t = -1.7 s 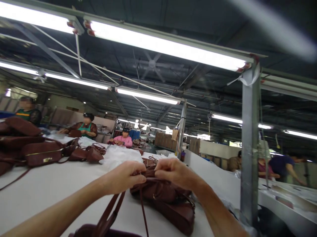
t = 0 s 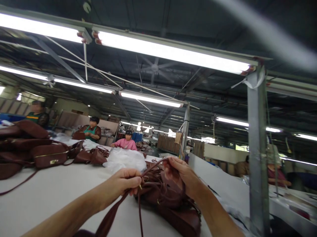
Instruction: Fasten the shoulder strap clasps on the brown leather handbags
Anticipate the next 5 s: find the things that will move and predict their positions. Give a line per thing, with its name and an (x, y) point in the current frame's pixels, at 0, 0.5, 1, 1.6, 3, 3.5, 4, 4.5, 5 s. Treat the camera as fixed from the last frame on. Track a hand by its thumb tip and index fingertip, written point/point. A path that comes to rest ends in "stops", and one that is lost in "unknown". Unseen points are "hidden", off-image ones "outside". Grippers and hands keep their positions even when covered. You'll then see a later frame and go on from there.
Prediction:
brown leather handbag with shoulder strap: (97, 233) (122, 208) (95, 196) (144, 204) (108, 231) (105, 233) (138, 195) (131, 221) (132, 236)
left hand: (145, 179)/(140, 186) (129, 158)/(122, 169) (106, 155)/(105, 159) (130, 187)/(133, 180) unknown
right hand: (171, 155)/(168, 161) (130, 209)/(133, 213) (143, 187)/(139, 180) (137, 172)/(133, 180) (166, 163)/(163, 169) (178, 149)/(172, 152) (150, 181)/(146, 180) (142, 214)/(139, 211) (138, 236)/(137, 228)

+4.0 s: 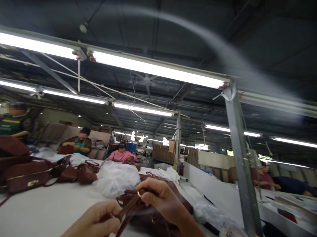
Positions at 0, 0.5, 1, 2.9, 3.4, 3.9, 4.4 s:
brown leather handbag with shoulder strap: (128, 212) outside outside outside outside outside outside
right hand: (139, 195)/(136, 194) (131, 233)/(129, 230) outside outside outside (147, 211)/(141, 229) (133, 236)/outside

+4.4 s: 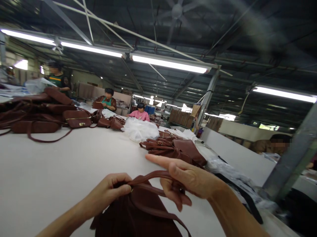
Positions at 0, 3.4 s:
brown leather handbag with shoulder strap: (135, 216) (142, 179)
right hand: (164, 174)/(148, 180) (152, 155)/(150, 165)

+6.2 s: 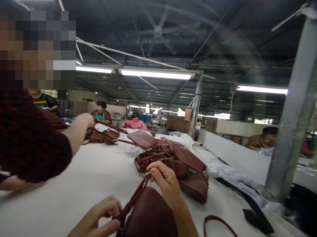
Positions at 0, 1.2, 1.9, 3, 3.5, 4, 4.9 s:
brown leather handbag with shoulder strap: (149, 216) (150, 232) (154, 234) outside (156, 231) (106, 208) (92, 205)
left hand: (122, 221)/(111, 226) (118, 225)/outside (124, 225)/outside (77, 236)/(104, 229) outside/(127, 226) (138, 201)/(137, 205) (95, 152)/(96, 162)
right hand: (151, 168)/(146, 174) (176, 160)/(172, 161) (178, 161)/(173, 161) (210, 204)/(201, 196) (193, 192)/(191, 198) (208, 195)/(206, 199) (142, 221)/(135, 204)

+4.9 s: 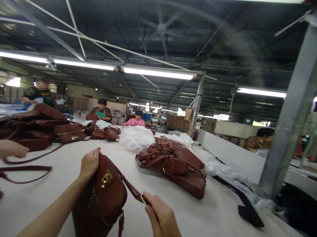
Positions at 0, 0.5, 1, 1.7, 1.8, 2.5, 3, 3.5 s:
brown leather handbag with shoulder strap: (99, 196) (80, 186) (85, 177) (105, 180) (103, 181) (107, 182) stops
left hand: (100, 148)/(101, 157) (104, 157)/(96, 172) (113, 171)/(111, 177) (153, 182)/(150, 184) (152, 180)/(148, 185) (155, 181)/(150, 185) (152, 183)/(149, 187) (154, 181)/(150, 181)
right hand: (146, 211)/(139, 196) (167, 164)/(162, 172) (162, 170)/(160, 166) (159, 182)/(160, 177) (159, 184)/(159, 178) (154, 187)/(156, 181) (156, 190)/(158, 183) (149, 187)/(154, 182)

